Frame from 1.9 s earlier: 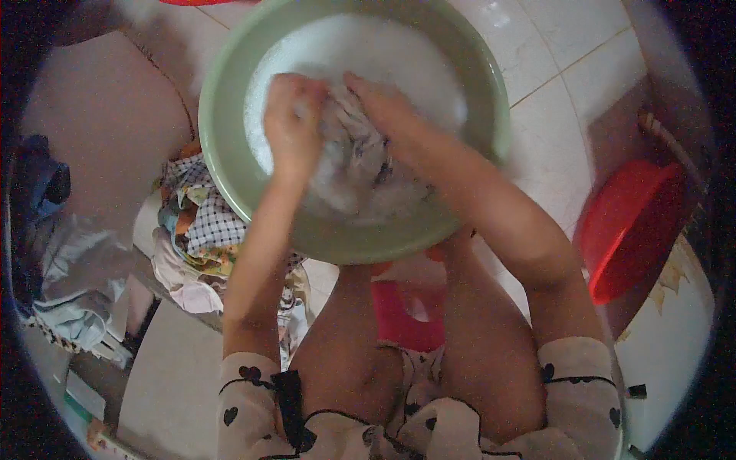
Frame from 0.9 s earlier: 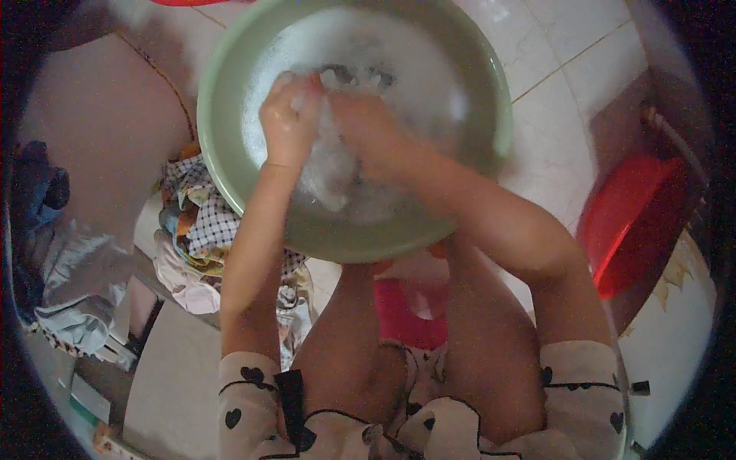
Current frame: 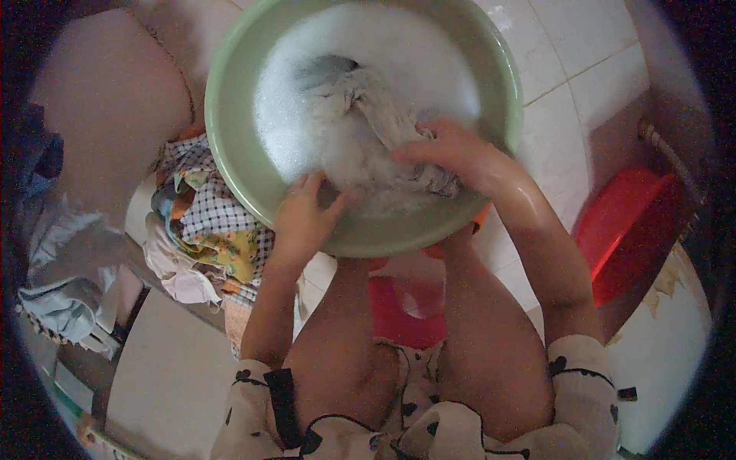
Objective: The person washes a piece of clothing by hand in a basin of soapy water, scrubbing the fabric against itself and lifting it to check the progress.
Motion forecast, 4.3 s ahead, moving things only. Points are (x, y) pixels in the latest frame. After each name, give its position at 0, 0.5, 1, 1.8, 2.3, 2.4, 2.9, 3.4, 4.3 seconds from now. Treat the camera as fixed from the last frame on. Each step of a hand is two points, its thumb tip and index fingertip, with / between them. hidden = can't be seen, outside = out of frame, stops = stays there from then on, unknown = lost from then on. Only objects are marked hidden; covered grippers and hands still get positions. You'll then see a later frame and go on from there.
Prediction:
light grey garment with dark stitching: (368, 132) (343, 203) (353, 115) (347, 124) (344, 129) (353, 122) (356, 133) (363, 121) (359, 122)
left hand: (342, 194)/(325, 181) (228, 263)/(230, 203) (291, 99)/(278, 77) (341, 128)/(339, 114) (303, 82)/(311, 88) (313, 74)/(317, 74) (320, 89)/(310, 78) (365, 119)/(352, 122) (319, 75)/(307, 67)
right hand: (403, 165)/(403, 150) (440, 273)/(396, 222) (397, 68)/(383, 65) (334, 90)/(317, 100) (358, 70)/(343, 87) (366, 60)/(360, 70) (354, 71)/(359, 80) (358, 91)/(329, 100) (360, 65)/(381, 72)

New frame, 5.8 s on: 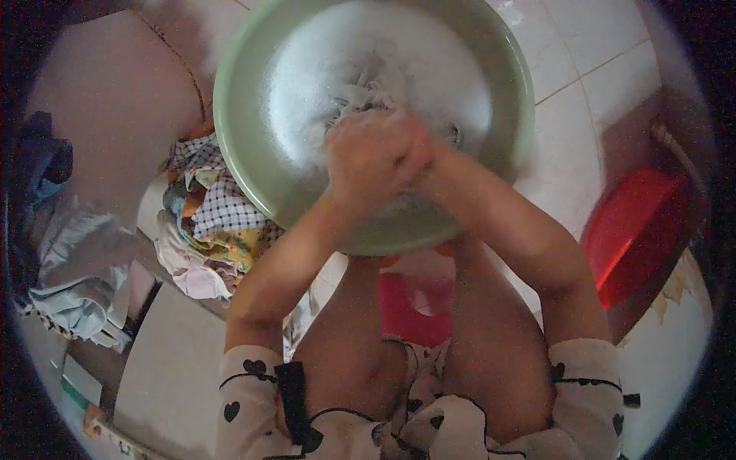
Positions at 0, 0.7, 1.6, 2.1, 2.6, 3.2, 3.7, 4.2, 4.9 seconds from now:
light grey garment with dark stitching: (374, 109) (350, 140) (373, 138) (351, 182) (364, 128) (380, 135) (369, 143) (369, 131) (371, 139)
left hand: (409, 129)/(397, 125) (306, 98)/(301, 85) (365, 133)/(360, 131) (322, 195)/(318, 127) (339, 94)/(328, 65) (365, 132)/(362, 108) (333, 106)/(336, 86) (312, 135)/(306, 109) (352, 86)/(341, 77)
right hand: (365, 121)/(348, 127) (354, 72)/(370, 74) (358, 78)/(354, 92) (370, 257)/(352, 230) (375, 67)/(375, 44) (331, 111)/(327, 102) (363, 104)/(351, 81) (421, 120)/(384, 63) (367, 77)/(360, 69)

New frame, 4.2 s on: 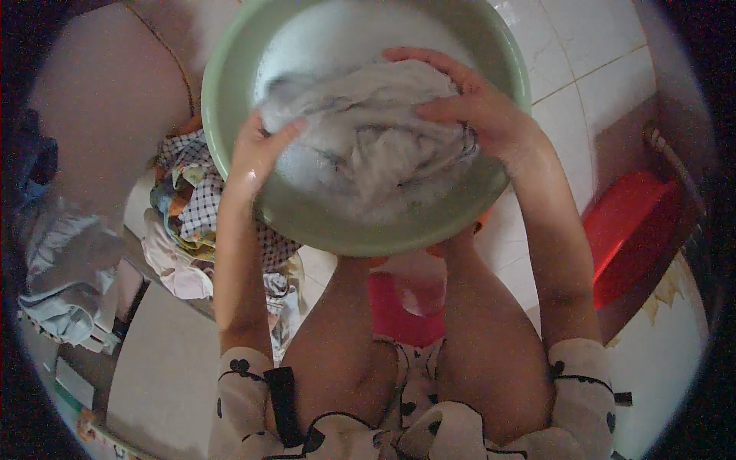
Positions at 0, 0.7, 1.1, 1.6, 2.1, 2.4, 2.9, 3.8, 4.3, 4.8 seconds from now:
light grey garment with dark stitching: (370, 127) (369, 135) (351, 141) (362, 129) (313, 144) (348, 114) (356, 112) (396, 137) (385, 125) (290, 144)
left hand: (310, 129)/(304, 102) (353, 80)/(342, 71) (332, 79)/(330, 74) (343, 126)/(340, 85) (214, 131)/(228, 100) (327, 145)/(316, 105) (349, 119)/(344, 87) (381, 154)/(372, 119) (364, 175)/(338, 131) (187, 161)/(174, 118)
right hand: (427, 119)/(391, 58) (367, 72)/(360, 63) (351, 88)/(343, 100) (380, 131)/(378, 79) (425, 120)/(429, 99) (447, 121)/(447, 94) (458, 150)/(432, 126) (510, 89)/(472, 69) (473, 111)/(450, 64) (375, 151)/(358, 91)

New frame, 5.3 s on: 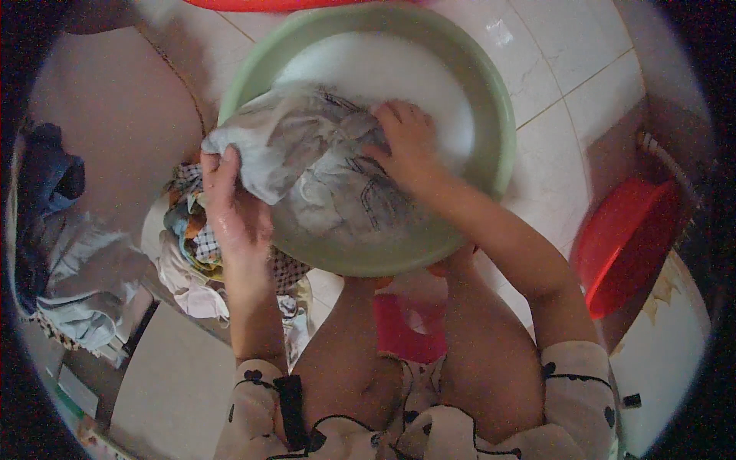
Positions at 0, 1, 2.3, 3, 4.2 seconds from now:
light grey garment with dark stitching: (322, 155) (360, 143) (360, 189) (361, 154) (387, 188)
left hand: (227, 151)/(232, 127) (278, 129)/(264, 103) (333, 158)/(339, 166) (291, 110)/(272, 88) (371, 127)/(368, 130)
right hand: (374, 143)/(379, 120) (419, 96)/(423, 80) (360, 161)/(363, 167) (427, 131)/(429, 105) (374, 93)/(357, 111)

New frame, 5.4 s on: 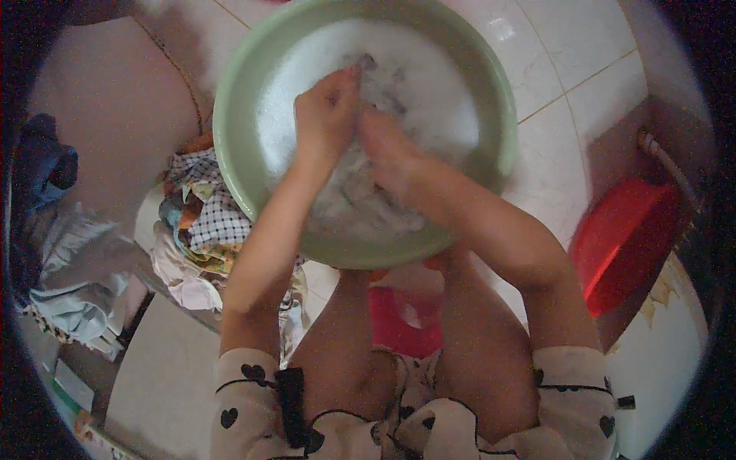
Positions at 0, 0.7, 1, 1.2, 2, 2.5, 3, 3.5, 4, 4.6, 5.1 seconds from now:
light grey garment with dark stitching: (359, 172) (380, 155) (387, 155) (380, 157) (388, 171) (368, 137) (378, 153) (383, 192) (347, 131) (369, 148) (367, 155)
left hand: (373, 88)/(368, 93) (343, 93)/(338, 82) (382, 112)/(372, 94) (381, 130)/(377, 107) (391, 116)/(380, 115) (327, 98)/(319, 93) (367, 108)/(357, 87) (402, 127)/(395, 110) (283, 130)/(289, 120) (321, 131)/(310, 113) (345, 179)/(356, 153)
right hand: (362, 104)/(346, 111) (394, 84)/(400, 73) (382, 86)/(379, 84) (355, 112)/(346, 112) (375, 125)/(358, 130) (395, 88)/(407, 78) (369, 83)/(365, 83) (373, 110)/(361, 114) (380, 142)/(386, 94) (422, 149)/(413, 127) (398, 166)/(386, 142)

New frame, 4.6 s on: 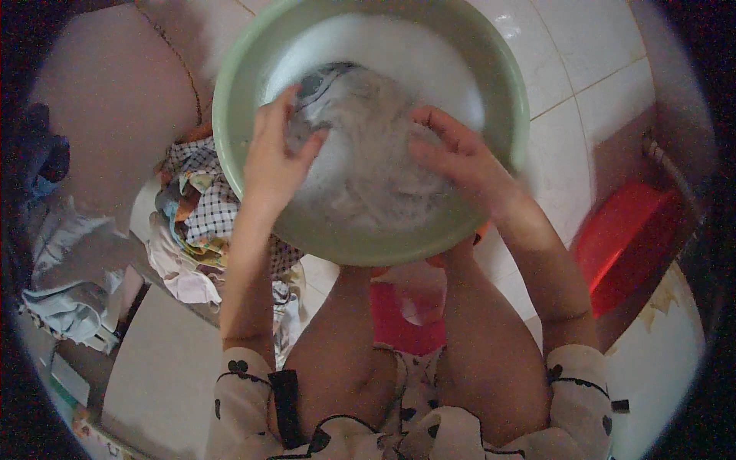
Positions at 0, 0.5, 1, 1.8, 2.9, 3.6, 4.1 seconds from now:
light grey garment with dark stitching: (362, 144) (360, 151) (353, 145) (357, 145) (378, 144) (373, 164) (359, 161)
left hand: (311, 126)/(300, 108) (336, 177)/(348, 150) (291, 160)/(300, 140) (307, 174)/(310, 151) (350, 154)/(345, 140) (348, 163)/(365, 149) (300, 158)/(308, 145)
right hand: (419, 146)/(409, 122) (392, 162)/(379, 137) (421, 145)/(430, 137) (420, 128)/(416, 128) (419, 166)/(408, 146) (378, 191)/(374, 175) (422, 160)/(413, 154)

